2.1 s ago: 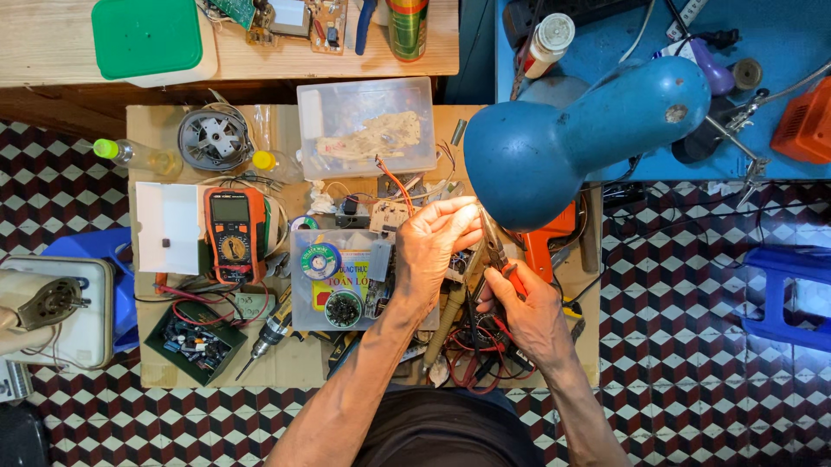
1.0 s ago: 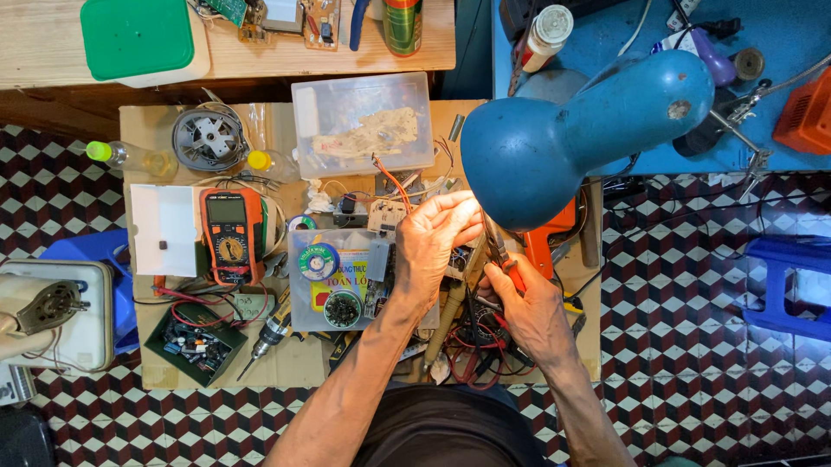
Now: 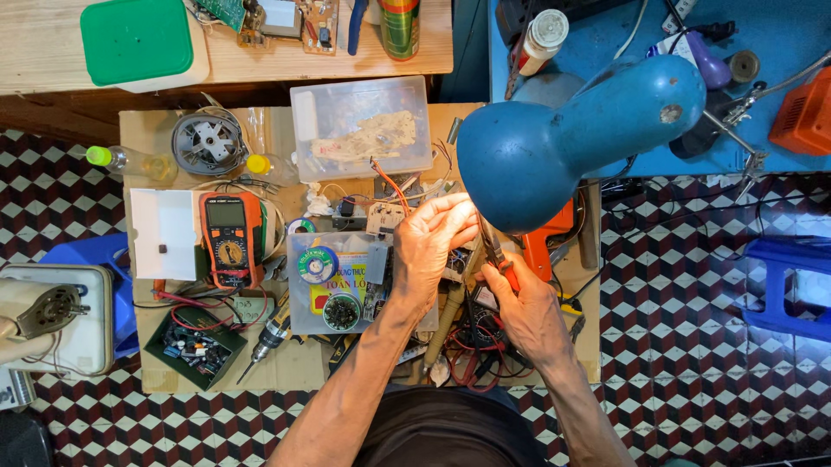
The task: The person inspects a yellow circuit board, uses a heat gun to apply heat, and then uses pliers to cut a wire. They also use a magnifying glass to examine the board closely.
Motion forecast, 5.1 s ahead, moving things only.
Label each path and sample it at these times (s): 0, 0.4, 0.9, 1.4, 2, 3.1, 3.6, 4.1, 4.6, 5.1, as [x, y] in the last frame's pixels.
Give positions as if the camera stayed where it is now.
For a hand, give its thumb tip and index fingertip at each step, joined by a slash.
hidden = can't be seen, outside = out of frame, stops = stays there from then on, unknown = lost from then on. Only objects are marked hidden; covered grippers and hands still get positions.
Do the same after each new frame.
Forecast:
right hand: [491, 272]/[487, 273] [486, 270]/[483, 255] [483, 268]/[482, 263] [482, 271]/[469, 280] [485, 271]/[470, 278] [484, 273]/[467, 277] [485, 270]/[468, 277] [481, 272]/[467, 282] [484, 273]/[468, 284] [485, 277]/[471, 288]

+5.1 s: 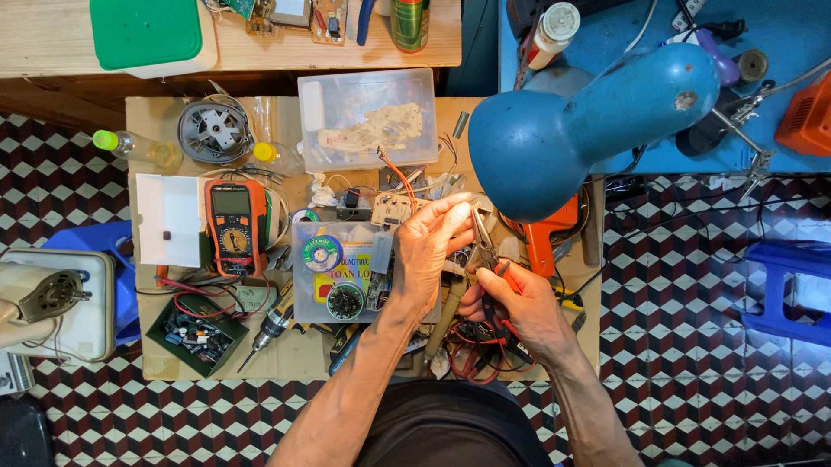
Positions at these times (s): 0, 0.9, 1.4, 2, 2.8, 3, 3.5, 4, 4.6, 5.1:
red-handled long-nose pliers: [486, 256] [515, 309] [519, 324] [408, 381] [347, 401] [344, 399] [362, 359] [428, 343] [522, 300] [513, 258]
left hand: [460, 209]/[468, 198] [291, 342]/[285, 328] [271, 358]/[269, 336] [282, 380]/[290, 359] [297, 385]/[310, 368] [293, 388]/[307, 371] [264, 386]/[281, 362] [326, 365]/[338, 341] [453, 255]/[457, 239] [471, 221]/[468, 202]
right hand: [487, 271]/[473, 283] [515, 314]/[509, 330] [529, 327]/[512, 325] [394, 385]/[394, 377] [342, 414]/[344, 405] [339, 415]/[342, 404] [357, 376]/[355, 365] [420, 364]/[419, 350] [508, 317]/[499, 312] [503, 276]/[498, 244]

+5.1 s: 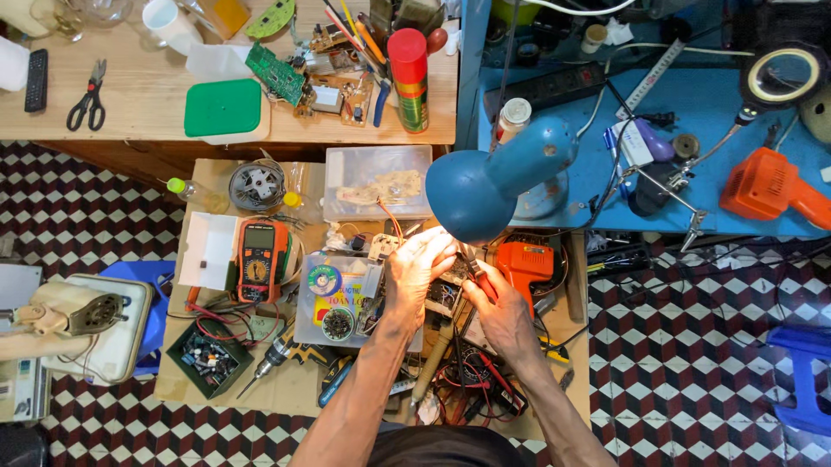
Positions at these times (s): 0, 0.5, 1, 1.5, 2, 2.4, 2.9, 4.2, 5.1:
red-handled long-nose pliers: [476, 271] [476, 268] [467, 270] [465, 268] [466, 266] [468, 267] [471, 268] [455, 293] hidden
tiny electronic component with wire leads: hidden hidden [444, 223] [442, 226] [444, 227] [445, 226] [446, 226] [389, 254] [463, 252]
left hand: [443, 237]/[445, 228] [442, 225]/[448, 219] [435, 228]/[441, 218] [433, 229]/[441, 219] [435, 229]/[443, 218] [437, 230]/[442, 218] [436, 228]/[442, 217] [379, 260]/[382, 248] [445, 253]/[452, 251]
right hand: [466, 283]/[467, 261] [466, 279]/[465, 265] [467, 284]/[460, 293] [465, 281]/[456, 288] [465, 280]/[459, 292] [467, 280]/[462, 293] [466, 279]/[463, 283] [450, 301]/[456, 294] [483, 259]/[478, 252]

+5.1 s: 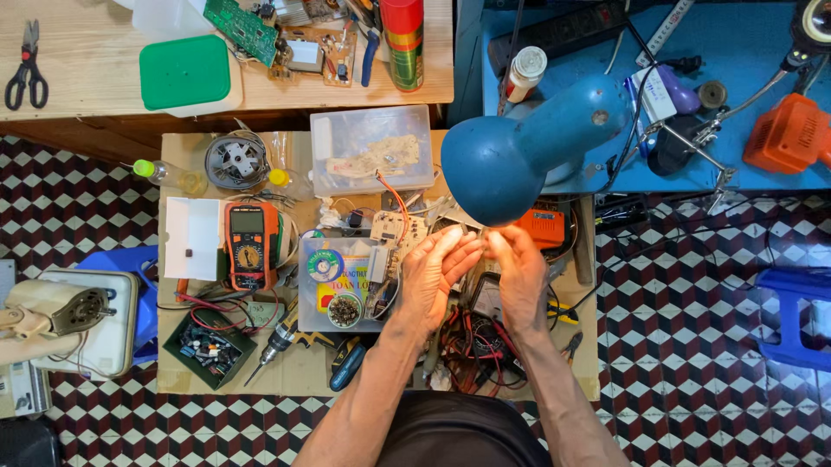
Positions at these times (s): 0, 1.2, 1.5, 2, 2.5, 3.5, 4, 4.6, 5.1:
tiny electronic component with wire leads: [469, 231] hidden hidden hidden [431, 222] [456, 231] [450, 226] [458, 223] [456, 221]
magnifying glass on clip stand: [747, 104] [747, 104] [808, 69] [665, 287] [455, 288] [457, 255] [454, 254] [457, 249] [456, 248]
left hand: [450, 234]/[456, 229] [450, 239]/[457, 241] [454, 247]/[461, 248] [442, 235]/[449, 232] [428, 231]/[430, 230] [437, 241]/[444, 234] [443, 245]/[451, 245] [442, 238]/[453, 243] [444, 238]/[455, 237]
right hand: [492, 238]/[485, 229] [763, 117]/[788, 117] [787, 62]/[764, 69] [646, 285]/[643, 285] [450, 310]/[464, 324] [464, 298]/[453, 291] [458, 298]/[451, 272] [460, 292]/[459, 259] [457, 289]/[461, 254]

